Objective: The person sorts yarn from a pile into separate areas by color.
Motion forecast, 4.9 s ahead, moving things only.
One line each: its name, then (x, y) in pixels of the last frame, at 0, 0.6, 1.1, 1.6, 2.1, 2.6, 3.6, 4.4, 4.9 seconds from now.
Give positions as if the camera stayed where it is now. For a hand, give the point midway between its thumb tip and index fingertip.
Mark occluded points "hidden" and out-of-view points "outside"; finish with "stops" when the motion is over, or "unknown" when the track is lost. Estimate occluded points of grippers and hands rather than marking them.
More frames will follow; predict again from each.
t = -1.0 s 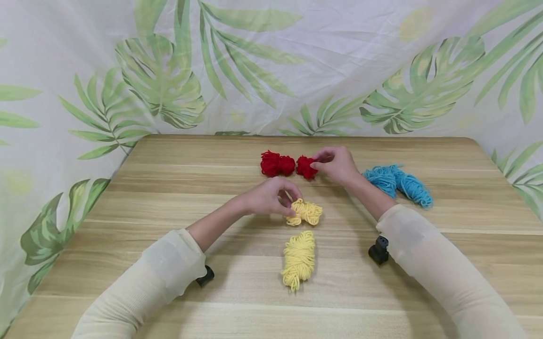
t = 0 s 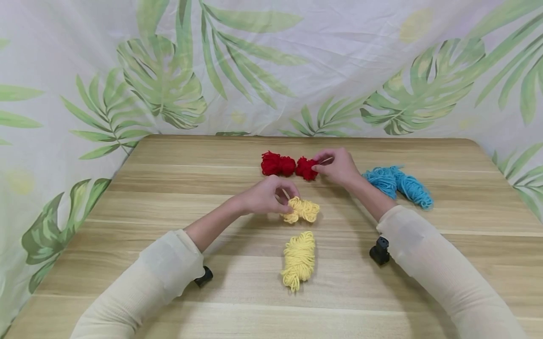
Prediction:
small yellow yarn bundle: (301, 210) (296, 203) (291, 198) (286, 194) (278, 189) (269, 184) (251, 178) (239, 176) (232, 175)
left hand: (285, 206) (279, 200) (273, 196) (268, 191) (260, 187) (251, 184) (235, 177) (223, 175) (216, 174)
right hand: (303, 164) (302, 165) (306, 166) (310, 165) (308, 169) (306, 175) (306, 186) (303, 195) (300, 203)

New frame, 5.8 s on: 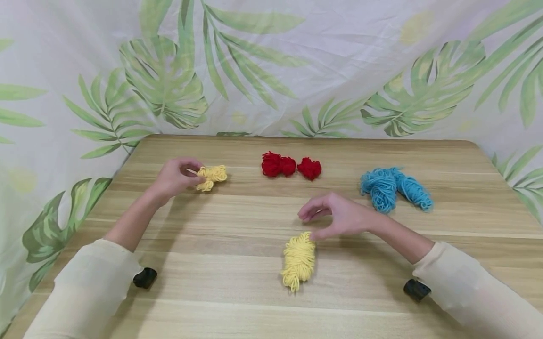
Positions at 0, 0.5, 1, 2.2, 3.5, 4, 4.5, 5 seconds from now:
small yellow yarn bundle: (212, 176) (201, 178) (195, 178) stops
large yellow yarn skein: (299, 260) (299, 260) (299, 260) (300, 261) (268, 221) (261, 216) (254, 205) (251, 199)
left hand: (197, 175) (186, 176) stops
right hand: (294, 226) (292, 235) (291, 242) (295, 242) (269, 207) (262, 201) (255, 193) (253, 188)

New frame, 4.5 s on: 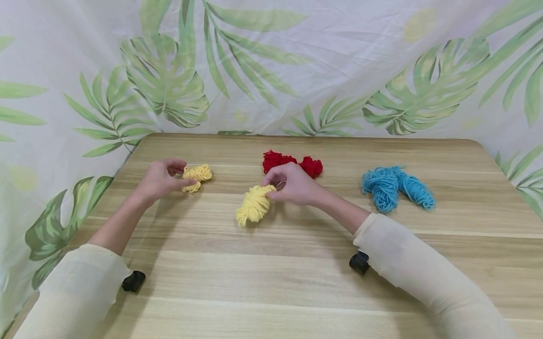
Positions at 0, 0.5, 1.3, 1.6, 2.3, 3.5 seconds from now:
large yellow yarn skein: (255, 204) (252, 198) (235, 193) (231, 193) (221, 188) (215, 184)
right hand: (256, 192) (254, 187) (236, 183) (232, 183) (222, 178) (215, 174)

